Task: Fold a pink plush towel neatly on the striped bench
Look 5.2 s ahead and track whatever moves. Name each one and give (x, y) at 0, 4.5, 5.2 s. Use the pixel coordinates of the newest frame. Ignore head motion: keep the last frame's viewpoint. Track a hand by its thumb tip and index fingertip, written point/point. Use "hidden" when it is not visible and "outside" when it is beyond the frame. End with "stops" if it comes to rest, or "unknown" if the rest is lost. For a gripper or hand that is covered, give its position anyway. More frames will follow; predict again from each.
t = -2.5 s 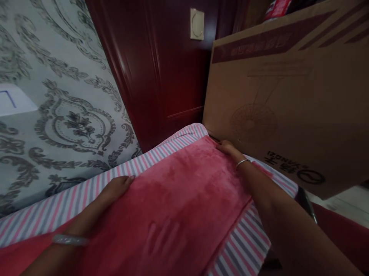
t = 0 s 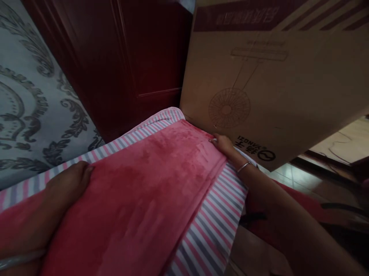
pink plush towel: (86, 226) outside outside
right hand: (209, 140)/(211, 137) (187, 201)/(186, 189) outside

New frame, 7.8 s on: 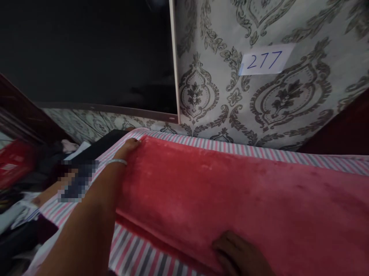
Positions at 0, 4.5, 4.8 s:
pink plush towel: (265, 211) (239, 199) (242, 194)
left hand: (140, 142)/(139, 145) (187, 138)/(184, 134) (211, 171)/(217, 157)
right hand: (218, 253)/(209, 250) outside (290, 174)/(283, 157)

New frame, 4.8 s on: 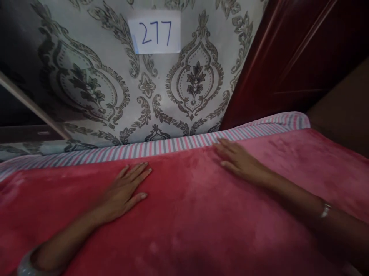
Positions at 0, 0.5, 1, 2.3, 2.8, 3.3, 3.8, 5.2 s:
left hand: (146, 193)/(152, 169) (145, 189)/(151, 168) (140, 178)/(145, 162) (276, 221)/(264, 192) outside/(128, 256) outside outside outside
right hand: (219, 161)/(211, 145) (226, 161)/(221, 148) (258, 152)/(257, 144) (317, 184)/(309, 167) (286, 213)/(272, 189) unknown

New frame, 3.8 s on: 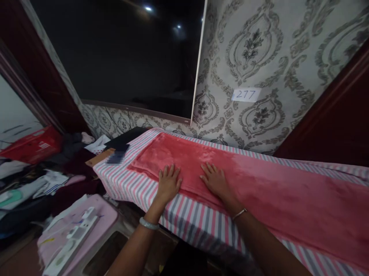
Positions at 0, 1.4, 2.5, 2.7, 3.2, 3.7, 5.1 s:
left hand: (180, 178)/(179, 168) (162, 154)/(158, 148) (177, 146)/(176, 141) (177, 146)/(176, 141) (178, 143)/(176, 140) (219, 158)/(219, 153) (230, 168)/(227, 165)
right hand: (202, 174)/(201, 165) (168, 155)/(171, 150) (193, 150)/(193, 145) (217, 153)/(218, 148) (308, 187)/(312, 184) (238, 175)/(238, 166) outside

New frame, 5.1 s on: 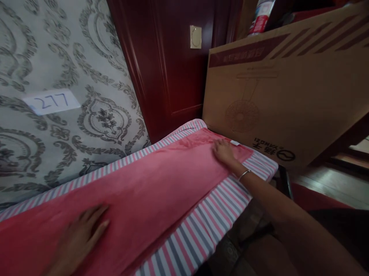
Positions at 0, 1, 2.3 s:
left hand: (104, 217)/(109, 208) (140, 184)/(138, 172) (156, 216)/(152, 196)
right hand: (213, 147)/(212, 141) (201, 136)/(202, 133) (189, 180)/(187, 169)

